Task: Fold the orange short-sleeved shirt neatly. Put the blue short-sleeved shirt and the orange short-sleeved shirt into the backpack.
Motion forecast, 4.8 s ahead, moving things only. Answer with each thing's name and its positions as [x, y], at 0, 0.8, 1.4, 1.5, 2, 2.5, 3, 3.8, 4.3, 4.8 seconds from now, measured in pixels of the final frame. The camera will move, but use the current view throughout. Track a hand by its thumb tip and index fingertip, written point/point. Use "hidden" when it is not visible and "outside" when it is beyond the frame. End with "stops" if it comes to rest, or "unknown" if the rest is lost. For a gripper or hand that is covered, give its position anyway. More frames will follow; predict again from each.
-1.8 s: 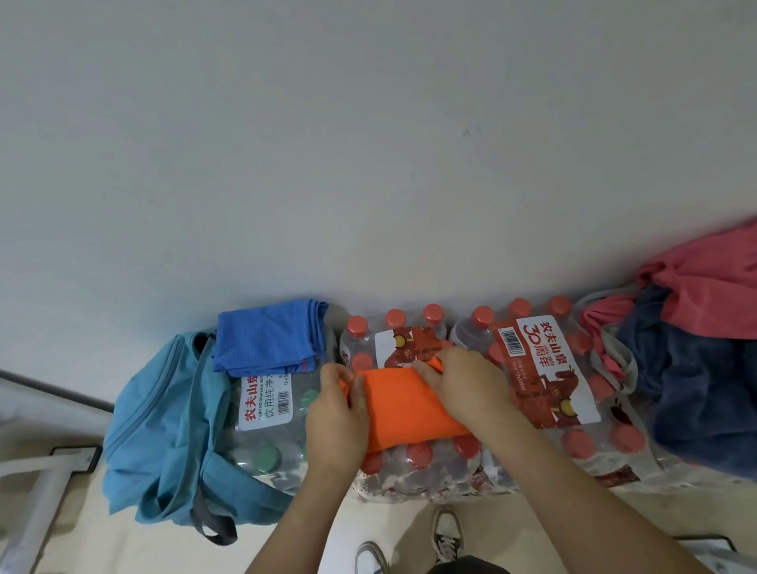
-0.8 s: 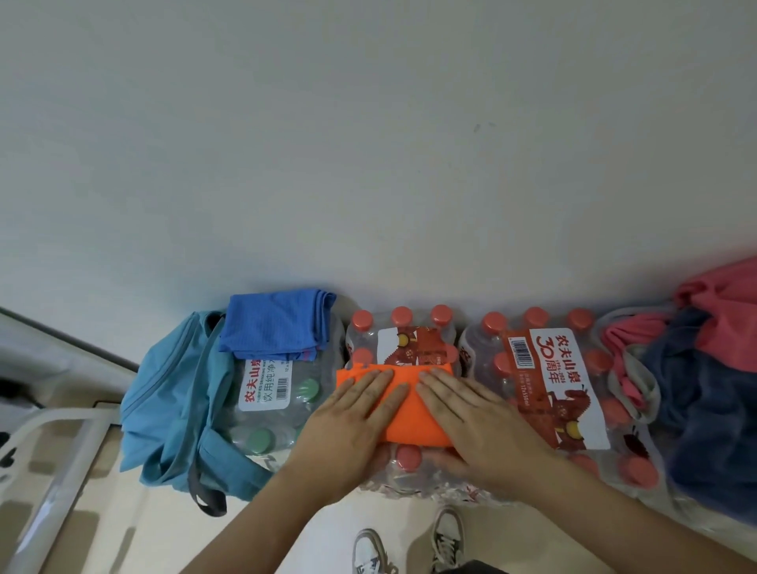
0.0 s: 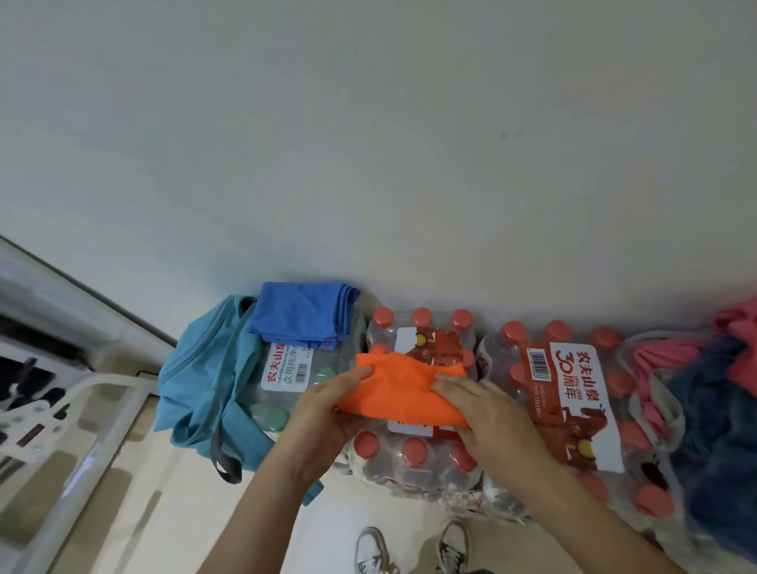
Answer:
orange short-sleeved shirt: [402, 389] [294, 296] [302, 305] stops
teal backpack: [215, 388] [215, 388] [215, 388] [215, 388] [215, 388] [213, 383] [178, 364] [200, 358] [199, 360] [194, 356]
left hand: [375, 388]/[379, 370] [246, 279]/[244, 271] [272, 301]/[266, 267] [272, 300]/[264, 260] [181, 319]/[187, 312] [176, 401]/[175, 363] [121, 325]/[130, 331] [169, 377]/[178, 341] [186, 373]/[180, 343] [179, 372]/[181, 338]
right hand: [451, 417]/[426, 375] [331, 274]/[337, 275] [340, 295]/[352, 281] [339, 306]/[334, 281] [275, 318]/[272, 304] [209, 411]/[231, 399] [206, 396]/[207, 352] [237, 306]/[230, 307] [189, 380]/[238, 364] [227, 332]/[245, 326]

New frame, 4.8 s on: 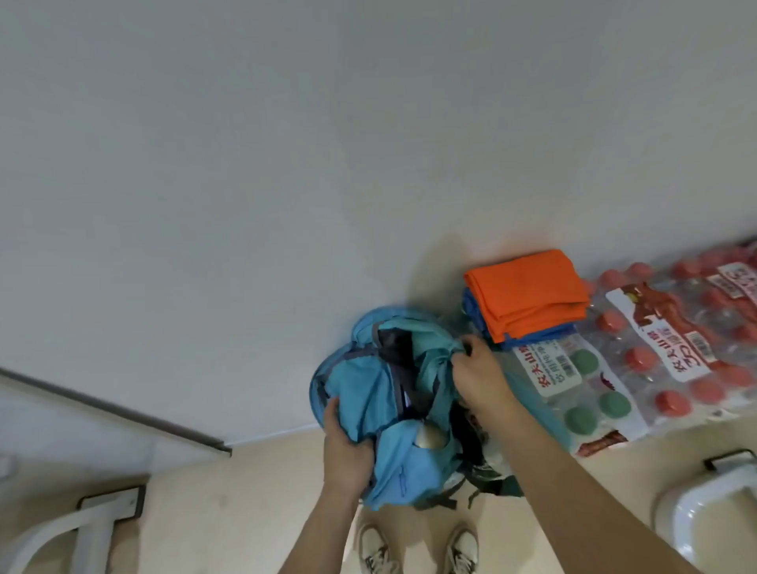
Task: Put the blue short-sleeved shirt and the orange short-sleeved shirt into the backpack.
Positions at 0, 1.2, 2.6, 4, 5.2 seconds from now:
orange short-sleeved shirt: [528, 293] [528, 291] [471, 293] [420, 339] [368, 395]
blue short-sleeved shirt: [515, 340] [500, 343] [479, 369] [432, 395] [400, 404]
teal backpack: [393, 405] [451, 410] [451, 410] [368, 435] [375, 433]
left hand: [374, 432]/[345, 393] [522, 286]/[471, 300] [519, 341]/[492, 336] [339, 416]/[354, 395] [390, 386]/[380, 365]
right hand: [455, 355]/[452, 344] [538, 350]/[539, 287] [525, 323]/[544, 217] [431, 365]/[425, 347] [431, 421]/[425, 335]

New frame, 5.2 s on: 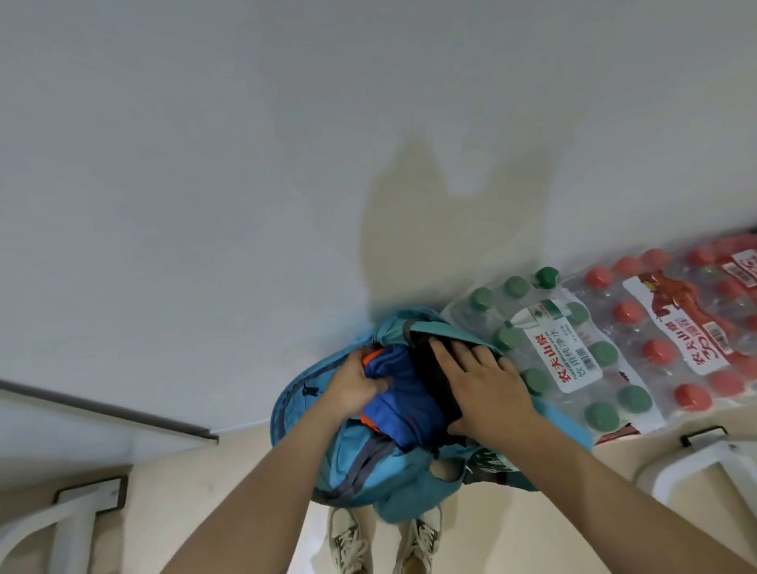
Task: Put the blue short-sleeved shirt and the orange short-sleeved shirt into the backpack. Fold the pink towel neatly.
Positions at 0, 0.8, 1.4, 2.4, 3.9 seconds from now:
orange short-sleeved shirt: [370, 391] [365, 362] [392, 406] hidden hidden
blue short-sleeved shirt: [402, 399] [410, 391] [402, 384] stops
teal backpack: [378, 432] [391, 427] [400, 419] stops
pink towel: [754, 217] [754, 217] [754, 217] [754, 217] [725, 232]
left hand: [393, 380]/[381, 357] [418, 423]/[387, 346] [452, 448]/[470, 439] outside outside
right hand: [439, 419]/[434, 327] [474, 406]/[460, 367] [545, 418]/[523, 380] outside outside

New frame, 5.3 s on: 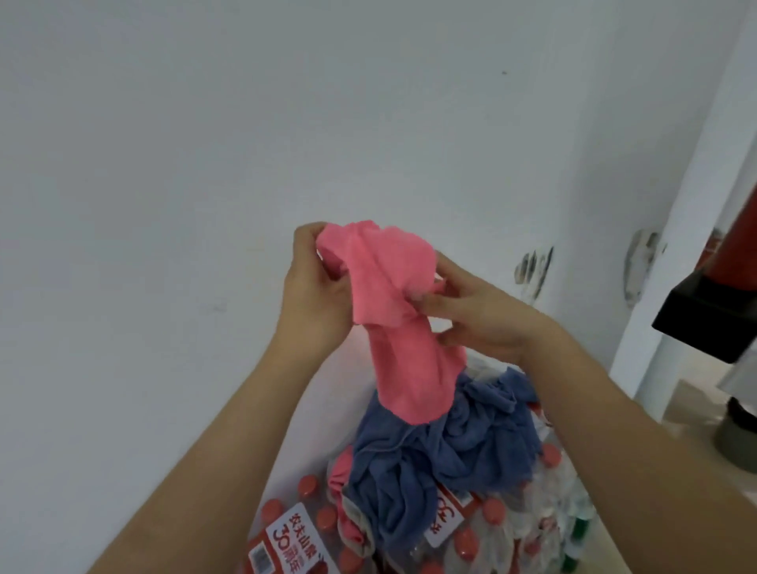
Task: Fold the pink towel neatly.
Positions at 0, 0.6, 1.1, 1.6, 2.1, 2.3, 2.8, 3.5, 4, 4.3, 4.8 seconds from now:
pink towel: [396, 314] [447, 402] [380, 535] [382, 546] outside outside outside outside outside outside outside
left hand: [355, 267]/[342, 243] [368, 396]/[360, 379] [320, 499]/[333, 478] outside outside outside outside outside outside outside outside
right hand: [400, 300]/[394, 250] [403, 390]/[412, 401] [381, 509]/[373, 443] outside outside outside outside/[144, 567] outside outside outside outside

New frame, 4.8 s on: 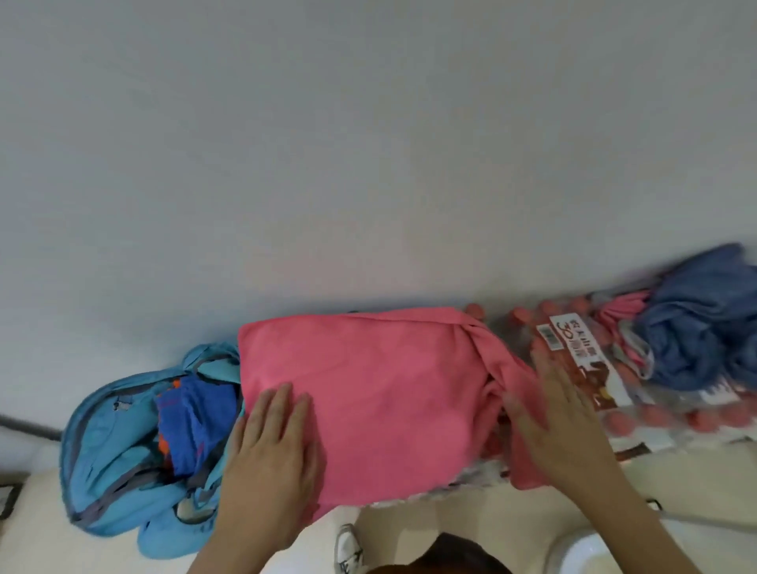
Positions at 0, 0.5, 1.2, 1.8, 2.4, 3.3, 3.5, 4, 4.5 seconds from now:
pink towel: [384, 402] [393, 400] [492, 386] [477, 390] [534, 392] [515, 382] [533, 373] [499, 370] [488, 396]
left hand: [310, 446]/[304, 407] [525, 393]/[546, 371] [539, 298]/[555, 302] [533, 317]/[530, 307] [604, 294]/[592, 289] [640, 349]/[632, 320] [720, 419]/[710, 422] [643, 395]/[660, 412] [643, 408]/[658, 389]
right hand: [504, 391]/[531, 348] [535, 427]/[531, 379] [602, 405]/[583, 354] [633, 429]/[632, 415] [663, 433]/[671, 408] [683, 435]/[681, 439] [689, 431]/[686, 430] [691, 375]/[669, 345] [629, 304]/[611, 301]

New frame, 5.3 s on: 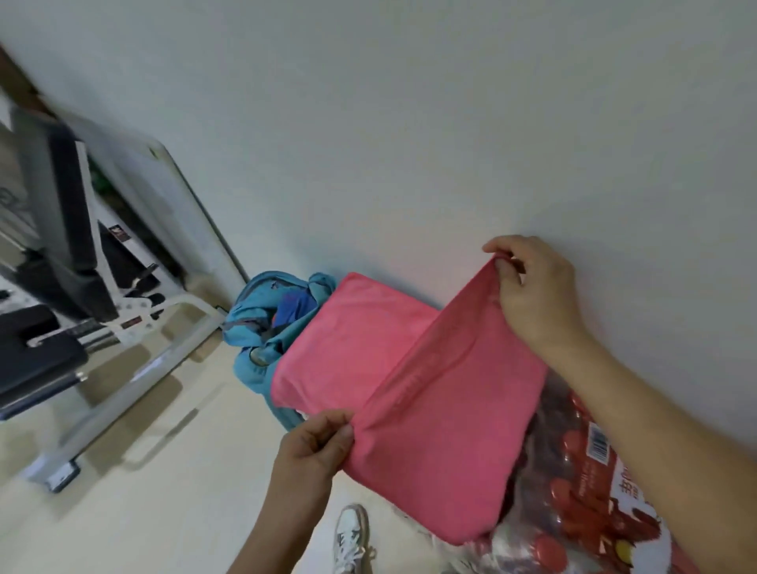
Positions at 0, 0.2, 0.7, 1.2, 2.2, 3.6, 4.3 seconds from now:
pink towel: [414, 396] [385, 382] [356, 377] [357, 367] [325, 342] [403, 409] [407, 391]
left hand: [358, 427]/[368, 422] [296, 399]/[306, 394] [253, 405]/[267, 394] [265, 370]/[273, 365] [268, 325]/[261, 351] [344, 297]/[367, 299] [378, 276]/[385, 275]
right hand: [504, 264]/[486, 249] [420, 238]/[414, 229] [341, 268]/[338, 266] [343, 280]/[344, 280] [358, 243]/[346, 237] [538, 400]/[532, 390] [510, 362]/[522, 358]

